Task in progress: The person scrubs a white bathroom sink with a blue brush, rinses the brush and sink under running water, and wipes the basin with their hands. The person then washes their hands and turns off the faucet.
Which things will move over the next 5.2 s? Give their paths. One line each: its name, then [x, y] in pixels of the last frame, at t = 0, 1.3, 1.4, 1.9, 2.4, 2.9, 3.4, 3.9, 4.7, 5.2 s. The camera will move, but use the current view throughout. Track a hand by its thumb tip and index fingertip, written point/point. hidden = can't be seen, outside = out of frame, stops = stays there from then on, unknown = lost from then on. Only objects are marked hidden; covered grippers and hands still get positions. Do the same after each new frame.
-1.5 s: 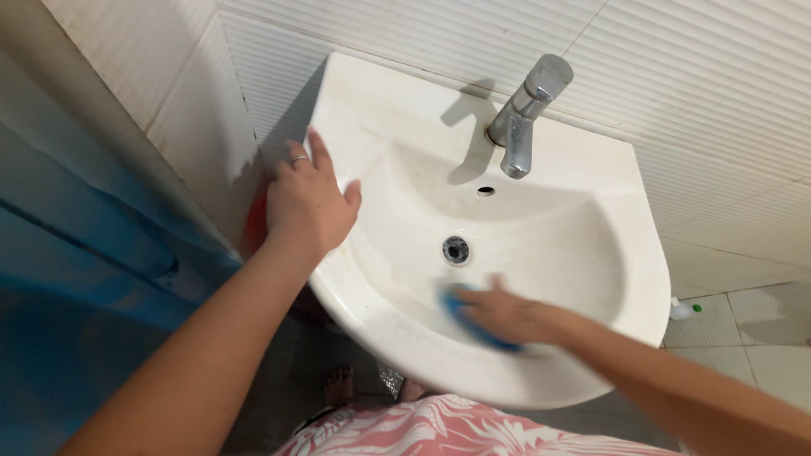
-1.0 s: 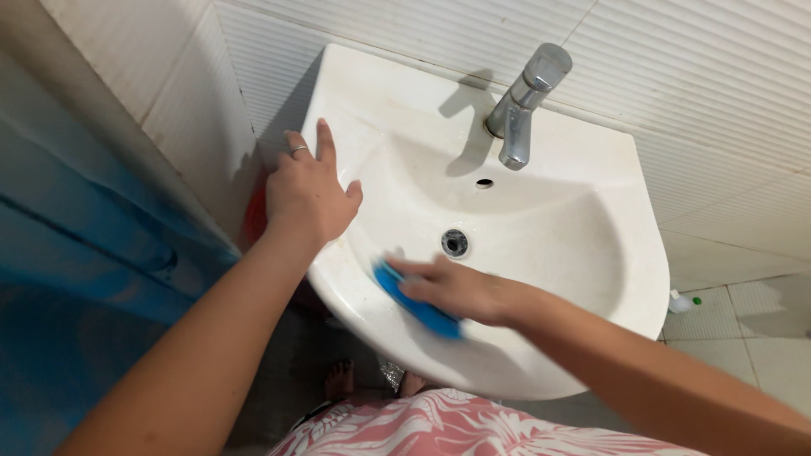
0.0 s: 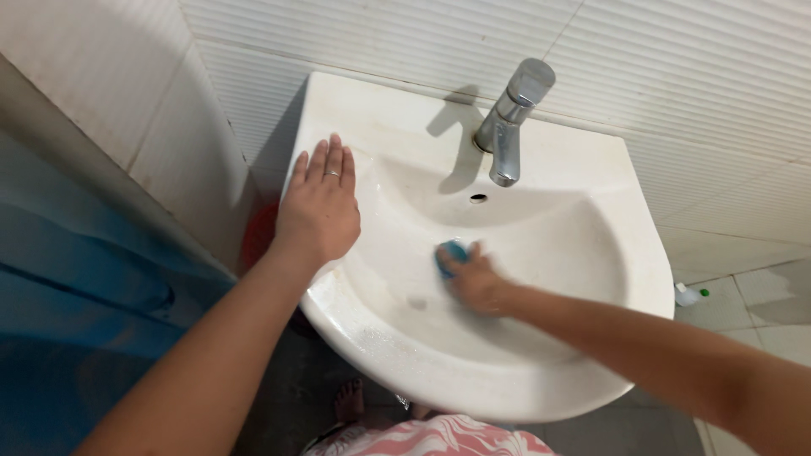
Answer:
blue scrub brush: [454, 261] [513, 220] [478, 213] [464, 200] [561, 238] [548, 245] [557, 256] [529, 257] [544, 271] [544, 271]
chrome faucet lever: [531, 80] [531, 80] [531, 80] [531, 80] [531, 80] [543, 88] [548, 80] stops
left hand: [350, 197]/[343, 148] [375, 194]/[351, 147] [376, 192]/[351, 146] [377, 185]/[349, 141] [400, 162]/[384, 143] [537, 83]/[531, 106] [560, 51]/[556, 69] [476, 192]/[487, 185] [514, 183]/[491, 198] [496, 236]/[522, 191]
right hand: [464, 279]/[451, 246] [520, 232]/[474, 231] [486, 229]/[441, 224] [480, 222]/[438, 209] [554, 265]/[533, 214] [501, 225]/[461, 220] [487, 201]/[453, 217] [454, 214]/[443, 218] [448, 202]/[424, 212] [510, 173]/[457, 180]

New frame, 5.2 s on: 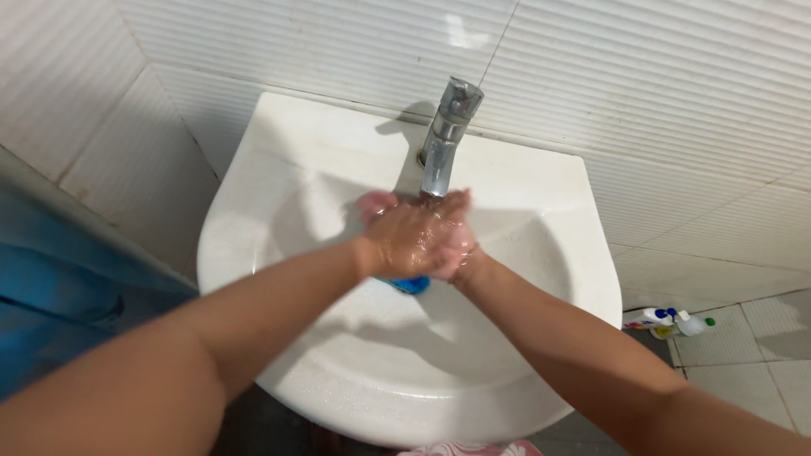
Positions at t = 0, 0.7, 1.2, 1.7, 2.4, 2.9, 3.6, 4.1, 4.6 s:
blue scrub brush: [404, 280] [404, 280] [404, 280] [404, 280] [401, 270] [409, 259] [379, 236] [442, 261] [436, 262]
left hand: [433, 247]/[458, 201] [416, 244]/[425, 201] [427, 229]/[425, 190] [449, 240]/[451, 245] [462, 187]/[454, 208] [448, 181]/[443, 201] [447, 236]/[420, 203] [437, 256]/[449, 219] [425, 204]/[414, 220]
right hand: [429, 182]/[373, 190] [426, 194]/[386, 190] [420, 195]/[387, 195] [424, 209]/[410, 200] [396, 289]/[397, 257] [409, 250]/[407, 241] [422, 214]/[395, 221] [435, 218]/[415, 221] [436, 227]/[415, 241]

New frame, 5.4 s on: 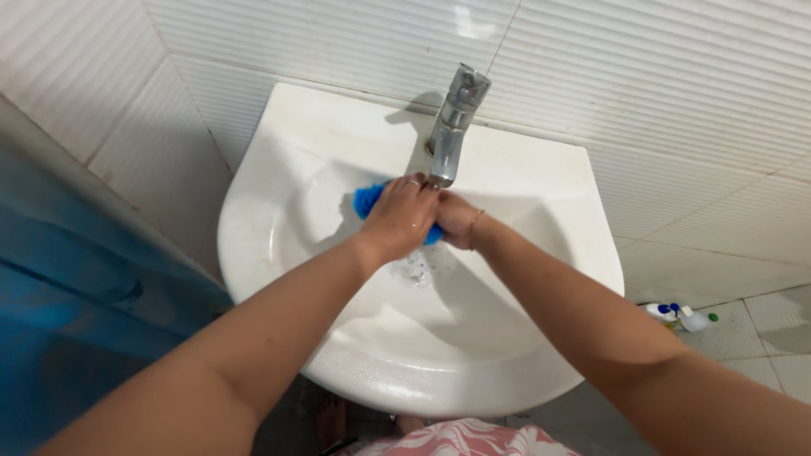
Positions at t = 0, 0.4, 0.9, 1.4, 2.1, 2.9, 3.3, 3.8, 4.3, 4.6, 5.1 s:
blue scrub brush: [387, 209] [456, 238] [372, 187] [262, 160] [290, 180] stops
left hand: [433, 203]/[437, 190] [455, 229]/[452, 205] [387, 206]/[344, 205] [282, 192]/[236, 175] [301, 212]/[255, 178] [298, 207]/[253, 173] stops
right hand: [412, 193]/[401, 192] [450, 207]/[430, 211] [444, 233]/[433, 239] [308, 263]/[298, 270] [295, 278]/[302, 245] [377, 230]/[379, 226] [304, 260]/[314, 285] [413, 257]/[435, 238] [344, 179]/[319, 182] [351, 298]/[362, 325] [402, 237]/[401, 238]

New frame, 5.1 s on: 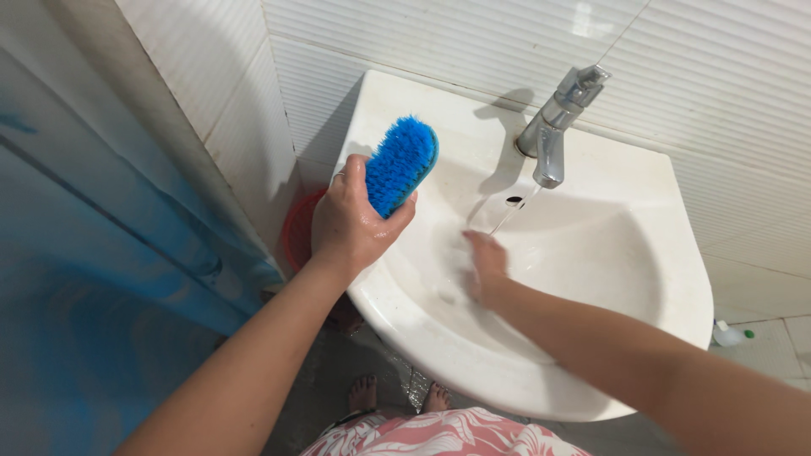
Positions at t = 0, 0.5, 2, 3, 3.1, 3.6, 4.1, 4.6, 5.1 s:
blue scrub brush: [399, 166] [403, 164] [408, 172] [802, 298] outside outside outside outside outside
left hand: [411, 195]/[368, 163] [413, 196]/[370, 164] [414, 203]/[377, 166] [471, 223]/[475, 224] [492, 224]/[497, 224] [639, 317]/[651, 306] [516, 306]/[516, 268] [644, 342]/[644, 295] [473, 231]/[476, 239]
right hand: [467, 235]/[462, 235] [399, 278]/[409, 293] [578, 316]/[587, 317] [779, 321]/[788, 322] [787, 322]/[793, 323] outside outside outside outside/[808, 341]

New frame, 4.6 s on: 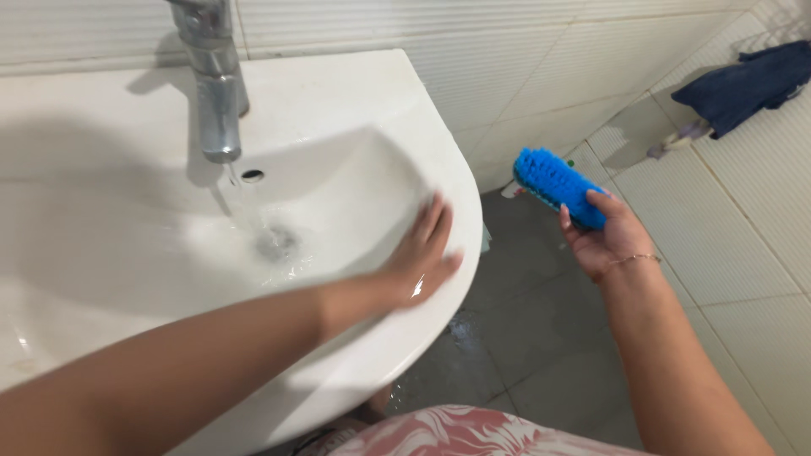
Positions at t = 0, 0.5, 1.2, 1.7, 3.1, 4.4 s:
blue scrub brush: [561, 187] [548, 184] [592, 199] [599, 203] [437, 85] [424, 72]
left hand: [455, 260]/[440, 212] [264, 227]/[274, 232] [334, 81]/[298, 57] [482, 154]/[471, 117] [288, 303]/[274, 238] outside
right hand: [595, 194]/[595, 188] [581, 187]/[580, 182] [622, 201]/[614, 202] [632, 211]/[627, 210] [451, 83]/[467, 92] outside

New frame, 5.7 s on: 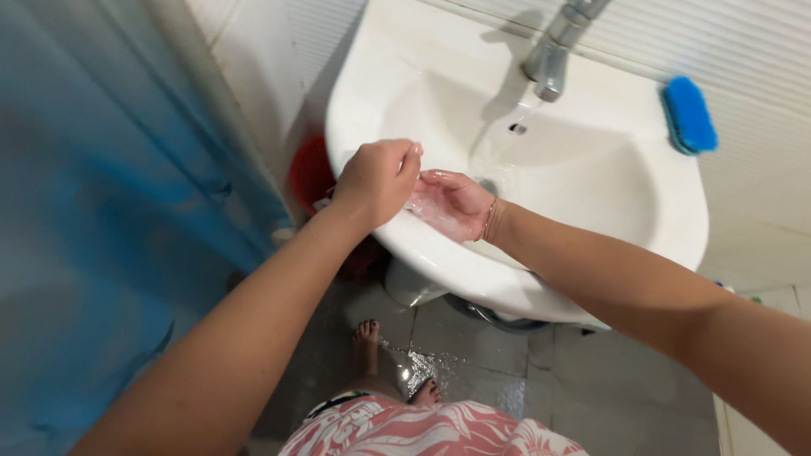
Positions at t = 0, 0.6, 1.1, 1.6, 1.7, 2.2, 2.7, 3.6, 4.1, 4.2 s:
left hand: [415, 152]/[408, 167] [658, 313]/[633, 281] [506, 196]/[508, 195] [661, 207]/[668, 228] [719, 220]/[723, 239] [606, 321]/[610, 269] [422, 202]/[426, 191] [356, 138]/[373, 122] [529, 281]/[488, 275] [576, 302]/[545, 290]
right hand: [427, 176]/[408, 188] [672, 262]/[666, 232] [695, 245]/[712, 221] [709, 245]/[720, 221] [709, 247]/[708, 227] [656, 226]/[692, 196] [505, 265]/[501, 274] [386, 165]/[362, 152] [613, 246]/[597, 227] [612, 244]/[599, 218]

